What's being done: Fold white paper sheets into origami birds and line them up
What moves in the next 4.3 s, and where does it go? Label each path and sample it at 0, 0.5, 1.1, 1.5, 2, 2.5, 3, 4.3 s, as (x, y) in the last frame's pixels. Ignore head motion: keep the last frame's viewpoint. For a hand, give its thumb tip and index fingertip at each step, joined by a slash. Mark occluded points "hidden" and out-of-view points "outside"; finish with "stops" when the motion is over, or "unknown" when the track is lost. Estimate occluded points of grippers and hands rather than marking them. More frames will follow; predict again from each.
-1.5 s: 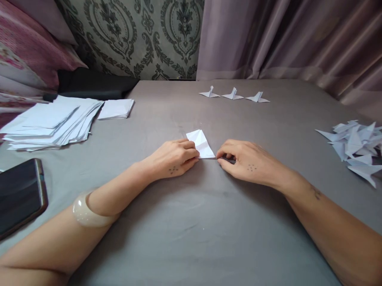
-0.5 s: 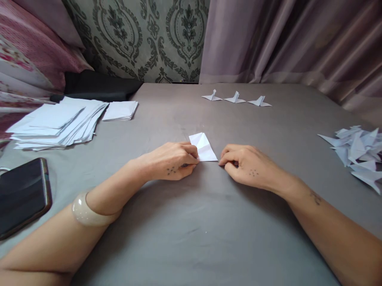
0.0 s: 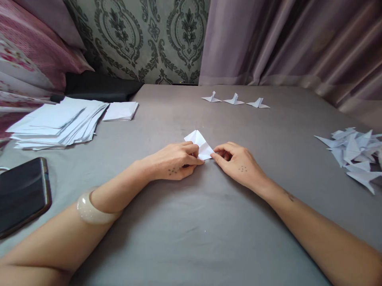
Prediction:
partly folded white origami paper: (200, 146) (200, 137) (200, 146) (201, 145) (200, 143) (201, 145) (202, 143) (204, 146)
left hand: (193, 164)/(203, 166) (196, 148)/(200, 131) (200, 160)/(195, 163) (201, 154)/(196, 158) (203, 156)/(196, 156) (189, 151)/(196, 155) (201, 152)/(199, 151) (207, 168)/(213, 161)
right hand: (213, 155)/(213, 157) (220, 152)/(213, 153) (215, 161)/(214, 164) (214, 157)/(215, 161) (216, 164)/(206, 164) (216, 165)/(204, 160) (214, 165)/(205, 163) (231, 165)/(225, 171)

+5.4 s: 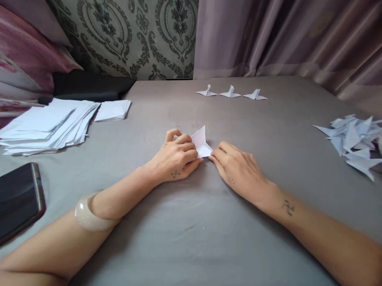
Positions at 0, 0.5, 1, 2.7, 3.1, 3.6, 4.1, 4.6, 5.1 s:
left hand: (201, 158)/(194, 161) (198, 151)/(200, 146) (193, 149)/(203, 134) (211, 170)/(217, 157) (204, 155)/(202, 145) (201, 157)/(198, 159) (200, 149)/(201, 146) (189, 147)/(191, 138) (200, 154)/(203, 154)
right hand: (215, 157)/(216, 162) (215, 155)/(210, 157) (216, 159)/(207, 158) unknown

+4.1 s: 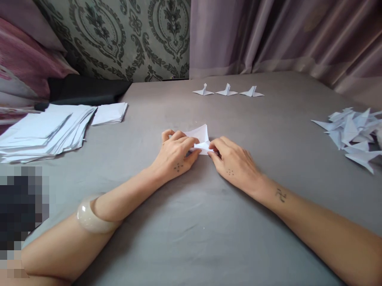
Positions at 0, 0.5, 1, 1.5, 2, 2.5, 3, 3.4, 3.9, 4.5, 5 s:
left hand: (198, 149)/(199, 145) (186, 148)/(188, 139) (198, 154)/(201, 154) (199, 159)/(204, 157) (205, 163)/(213, 155) (194, 147)/(199, 143) (188, 133)/(190, 137) (184, 132)/(186, 136) (189, 136)/(184, 130) (190, 135)/(189, 134) (197, 143)/(196, 137)
right hand: (213, 152)/(210, 153) (215, 159)/(204, 158) (218, 163)/(208, 165) (229, 164)/(223, 170) (239, 157)/(243, 168) (210, 151)/(209, 150) (218, 128)/(214, 129) (208, 144)/(214, 138) (206, 144)/(208, 138) (207, 144)/(206, 138) (210, 143)/(209, 136)

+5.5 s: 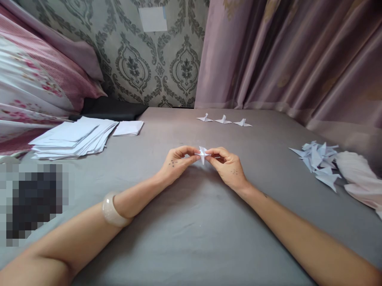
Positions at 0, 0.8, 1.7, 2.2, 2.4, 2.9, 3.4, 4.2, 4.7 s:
partly folded white origami paper: (203, 154) (201, 162) (203, 165) (199, 161) (198, 157) (197, 159) (196, 156) (194, 156) (199, 152)
left hand: (201, 156)/(200, 154) (204, 158)/(200, 160) (205, 164)/(204, 162) (202, 159)/(199, 160) (199, 155)/(195, 158) (197, 153)/(194, 152) (200, 157)/(199, 156) (194, 149)/(194, 158) (200, 150)/(199, 156)
right hand: (207, 157)/(206, 155) (205, 162)/(201, 158) (204, 159)/(206, 159) (202, 162)/(203, 160) (207, 153)/(205, 157) (202, 163)/(202, 153) (199, 161)/(202, 157) (194, 164)/(198, 158) (198, 158)/(201, 156)

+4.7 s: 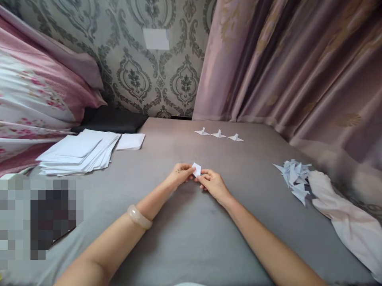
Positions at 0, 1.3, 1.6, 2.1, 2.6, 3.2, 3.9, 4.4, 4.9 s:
left hand: (197, 169)/(196, 173) (187, 175)/(190, 174) (187, 173)/(189, 174) (186, 171)/(187, 174) (187, 172)/(186, 174) (188, 180)/(190, 180) (186, 171)/(186, 174) (190, 169)/(189, 172) (192, 166)/(189, 166)
right hand: (196, 177)/(199, 173) (198, 176)/(192, 173) (196, 172)/(193, 174) (195, 170)/(195, 173) (194, 171)/(195, 173) (197, 175)/(190, 173) (200, 176)/(192, 175) (200, 168)/(198, 164) (196, 166)/(196, 164)

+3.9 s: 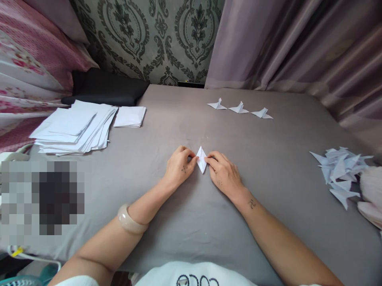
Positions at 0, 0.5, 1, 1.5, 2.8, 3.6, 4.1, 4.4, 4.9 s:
left hand: (195, 157)/(195, 160) (200, 156)/(198, 159) (204, 154)/(199, 152) (202, 157)/(202, 158) (198, 161)/(201, 162) (199, 161)/(199, 163) (198, 160)/(197, 163) (199, 160)/(201, 159) (200, 166)/(205, 162)
right hand: (212, 164)/(202, 162) (213, 155)/(210, 150) (208, 154)/(208, 150) (205, 159)/(206, 147) (213, 159)/(204, 158) (209, 163)/(207, 164) (209, 160)/(209, 164) (209, 159)/(209, 161) (210, 160)/(202, 153)

